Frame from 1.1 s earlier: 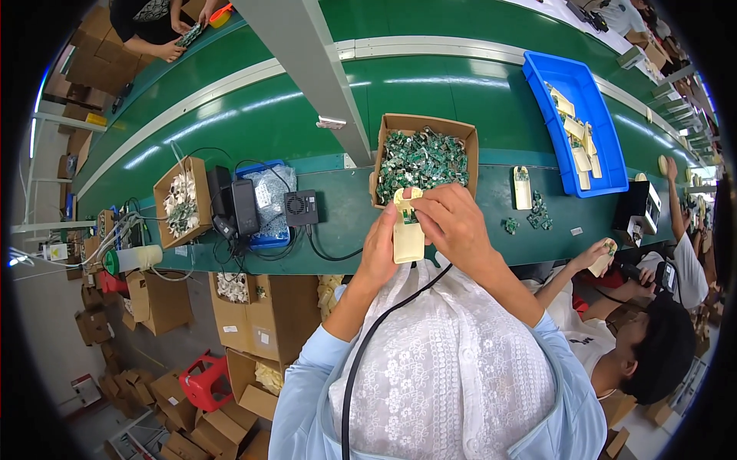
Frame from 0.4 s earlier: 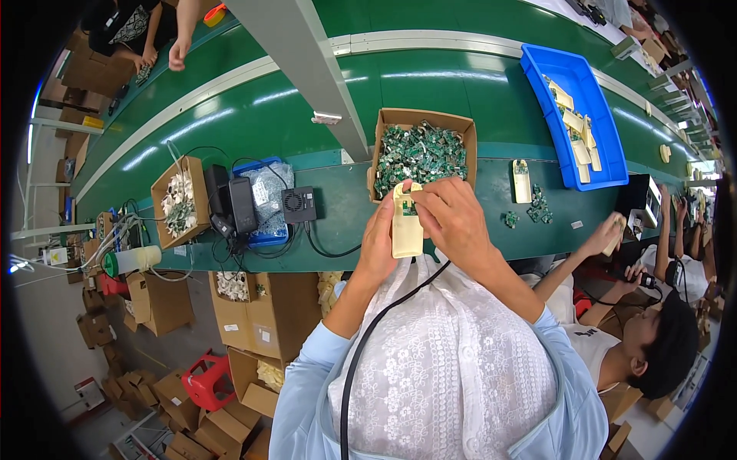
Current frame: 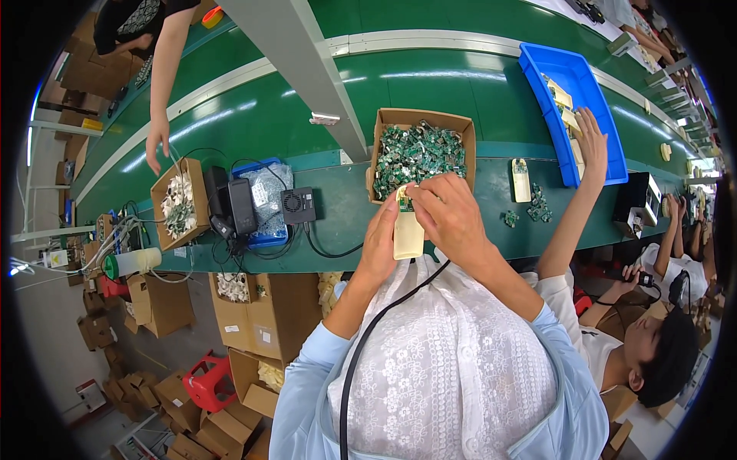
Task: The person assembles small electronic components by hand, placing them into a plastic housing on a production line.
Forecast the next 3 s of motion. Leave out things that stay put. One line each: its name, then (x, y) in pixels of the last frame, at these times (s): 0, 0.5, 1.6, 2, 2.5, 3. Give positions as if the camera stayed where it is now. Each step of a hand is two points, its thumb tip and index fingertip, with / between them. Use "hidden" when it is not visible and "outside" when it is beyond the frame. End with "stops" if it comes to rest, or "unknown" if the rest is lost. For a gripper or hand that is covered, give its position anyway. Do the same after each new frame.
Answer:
cream plastic housing with green circuit board: (408, 227) (406, 229) (404, 229) (405, 225) (408, 225) (447, 200)
left hand: (390, 201)/(410, 184) (396, 207)/(407, 191) (389, 206)/(400, 189) (387, 204)/(397, 187) (388, 207)/(398, 189) (417, 205)/(416, 185)
right hand: (420, 204)/(417, 193) (414, 214)/(411, 198) (414, 210)/(406, 189) (414, 201)/(400, 183) (415, 200)/(402, 182) (440, 220)/(457, 176)

